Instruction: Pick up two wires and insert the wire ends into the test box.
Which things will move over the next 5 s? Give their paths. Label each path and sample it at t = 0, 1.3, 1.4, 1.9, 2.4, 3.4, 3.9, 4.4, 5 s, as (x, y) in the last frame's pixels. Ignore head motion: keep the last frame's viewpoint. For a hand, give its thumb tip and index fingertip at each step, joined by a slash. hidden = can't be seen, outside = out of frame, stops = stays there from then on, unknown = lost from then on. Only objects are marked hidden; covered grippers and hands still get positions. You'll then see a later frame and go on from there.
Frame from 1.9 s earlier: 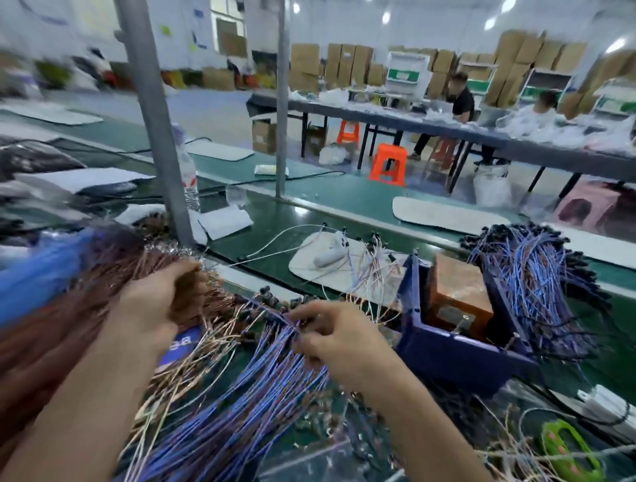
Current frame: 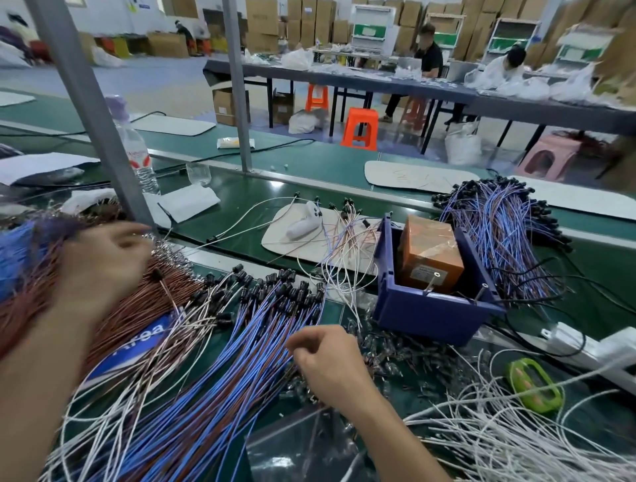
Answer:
blue and brown wire pair with black socket: hidden (389, 367) (390, 386) (453, 441) outside outside (431, 433) (452, 406) (450, 414)
left hand: (188, 253)/(181, 243) (296, 345)/(296, 344) (325, 350)/(327, 348) (380, 362)/(387, 369) (384, 368)/(392, 347) (414, 377)/(414, 368) (381, 331)/(400, 332) (410, 303)/(417, 316) (423, 320)/(430, 332)
right hand: (298, 348)/(283, 346) (459, 312)/(441, 322) (415, 347)/(403, 349) (411, 365)/(404, 379) (422, 371)/(415, 388) (396, 390)/(401, 401) (484, 353)/(491, 366) (482, 333)/(492, 352) (484, 341)/(493, 354)

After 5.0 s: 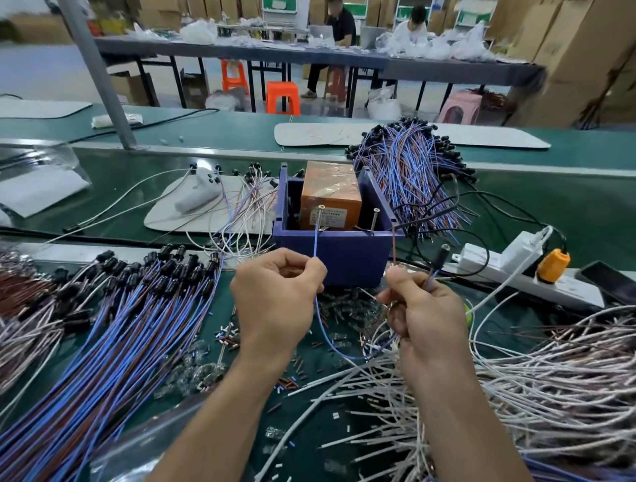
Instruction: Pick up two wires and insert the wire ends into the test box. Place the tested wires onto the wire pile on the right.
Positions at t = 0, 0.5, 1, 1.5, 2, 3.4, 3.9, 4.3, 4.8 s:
blue and brown wire pair with black socket: (358, 359) (357, 359) (357, 352) (326, 388) (439, 363) hidden hidden hidden hidden
left hand: (317, 262)/(323, 273) (318, 261)/(323, 272) (312, 259)/(318, 270) (341, 253)/(351, 274) (324, 287)/(298, 326) (400, 384)/(416, 370) (186, 318)/(193, 316) (173, 323)/(166, 312) (168, 307)/(168, 313)
right hand: (388, 272)/(395, 283) (382, 269)/(387, 280) (396, 266)/(401, 280) (345, 280)/(344, 292) outside/(619, 382) (441, 378)/(448, 402) (239, 328)/(234, 335) (199, 302)/(202, 312) (166, 282)/(188, 305)

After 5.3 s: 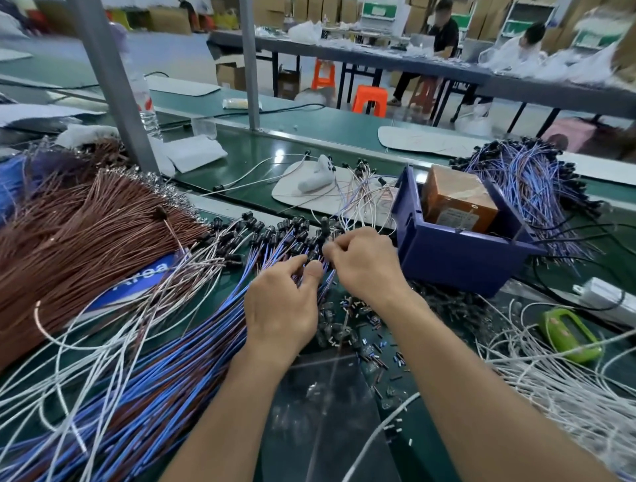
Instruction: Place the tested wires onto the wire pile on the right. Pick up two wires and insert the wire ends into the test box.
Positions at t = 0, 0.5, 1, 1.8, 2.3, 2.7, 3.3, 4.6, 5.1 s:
blue and brown wire pair with black socket: (320, 278) (362, 288) (440, 348) (422, 390) (413, 476) outside (458, 469) (439, 369) (468, 340)
left hand: (316, 257)/(305, 249) (380, 286)/(368, 317) (371, 326)/(362, 311) (350, 274)/(362, 285) (416, 328)/(425, 330) (421, 321)/(408, 316) (439, 349)/(443, 322) (433, 280)/(440, 272) (449, 245)/(461, 250)
right hand: (325, 243)/(338, 271) (430, 223)/(415, 231) (505, 299)/(488, 292) (460, 333)/(451, 324) (402, 354)/(403, 345) (411, 346)/(419, 347) (432, 343)/(444, 343) (517, 287)/(519, 295) (516, 265)/(525, 279)

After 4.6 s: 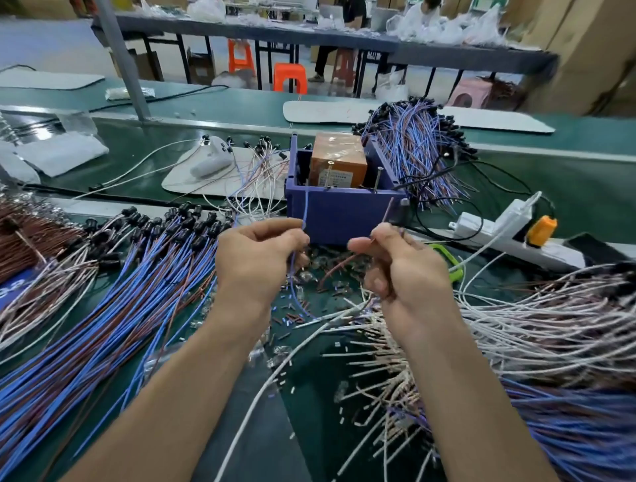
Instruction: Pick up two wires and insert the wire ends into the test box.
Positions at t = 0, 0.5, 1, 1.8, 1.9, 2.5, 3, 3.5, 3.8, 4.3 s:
blue and brown wire pair with black socket: (316, 318) (344, 287) (344, 286) (342, 286) (342, 287) (344, 287) (345, 287) (345, 287) (345, 290) (388, 322)
left hand: (302, 239)/(304, 229) (316, 203)/(322, 205) (314, 208)/(317, 196) (319, 208)/(326, 199) (319, 207)/(327, 199) (317, 209)/(324, 201) (320, 211)/(328, 203) (318, 209)/(327, 203) (309, 209)/(315, 201) (387, 226)/(395, 228)
right hand: (375, 229)/(373, 236) (382, 211)/(387, 222) (388, 209)/(384, 216) (379, 209)/(376, 220) (376, 210)/(372, 219) (390, 211)/(387, 217) (386, 209)/(382, 218) (387, 210)/(386, 221) (380, 212)/(382, 220) (380, 221)/(383, 233)

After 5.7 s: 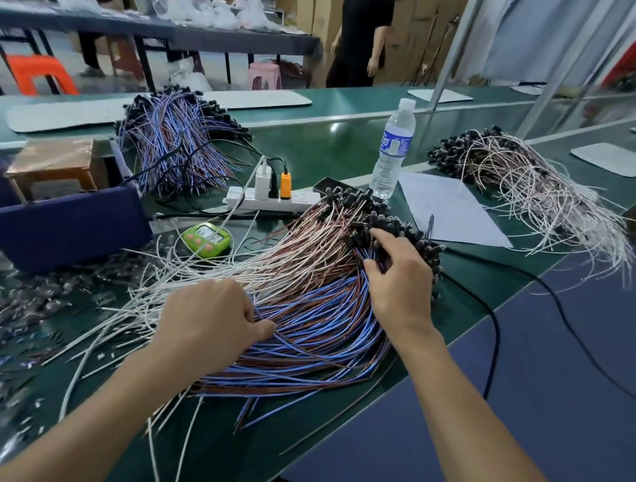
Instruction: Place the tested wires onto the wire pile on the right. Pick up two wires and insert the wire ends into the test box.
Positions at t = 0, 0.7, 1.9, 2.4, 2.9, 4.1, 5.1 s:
blue and brown wire pair with black socket: hidden hidden hidden outside outside (105, 382) (105, 384)
left hand: (281, 314)/(233, 332) (188, 286)/(161, 305) outside outside outside (7, 276)/(34, 283) (99, 301)/(83, 279)
right hand: (367, 260)/(374, 225) (199, 275)/(186, 257) outside outside (66, 198)/(27, 206) (58, 306)/(55, 296) (85, 295)/(78, 292)

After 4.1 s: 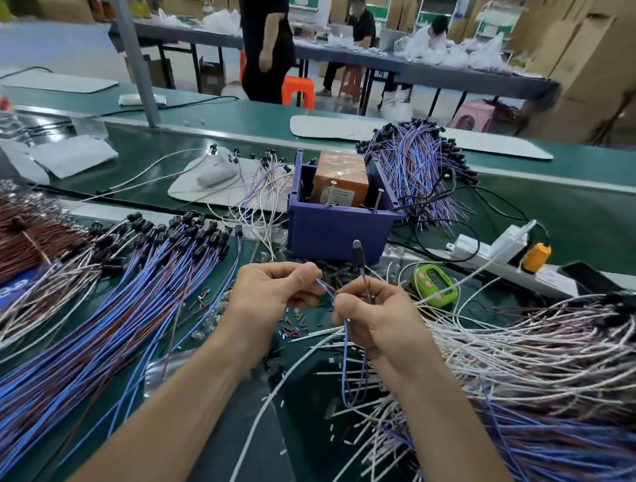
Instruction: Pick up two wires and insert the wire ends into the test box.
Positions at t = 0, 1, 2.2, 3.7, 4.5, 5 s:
blue and brown wire pair with black socket: (351, 403) (345, 401) (346, 303) (343, 307) (345, 301) (330, 319)
left hand: (319, 269)/(324, 279) (358, 316)/(356, 292) (310, 221)/(320, 232) (321, 226)/(329, 238) (318, 221)/(326, 220) (342, 230)/(344, 233)
right hand: (329, 305)/(341, 301) (345, 302)/(355, 305) (387, 237)/(392, 245) (381, 241)/(386, 244) (389, 240)/(397, 245) (336, 248)/(329, 260)

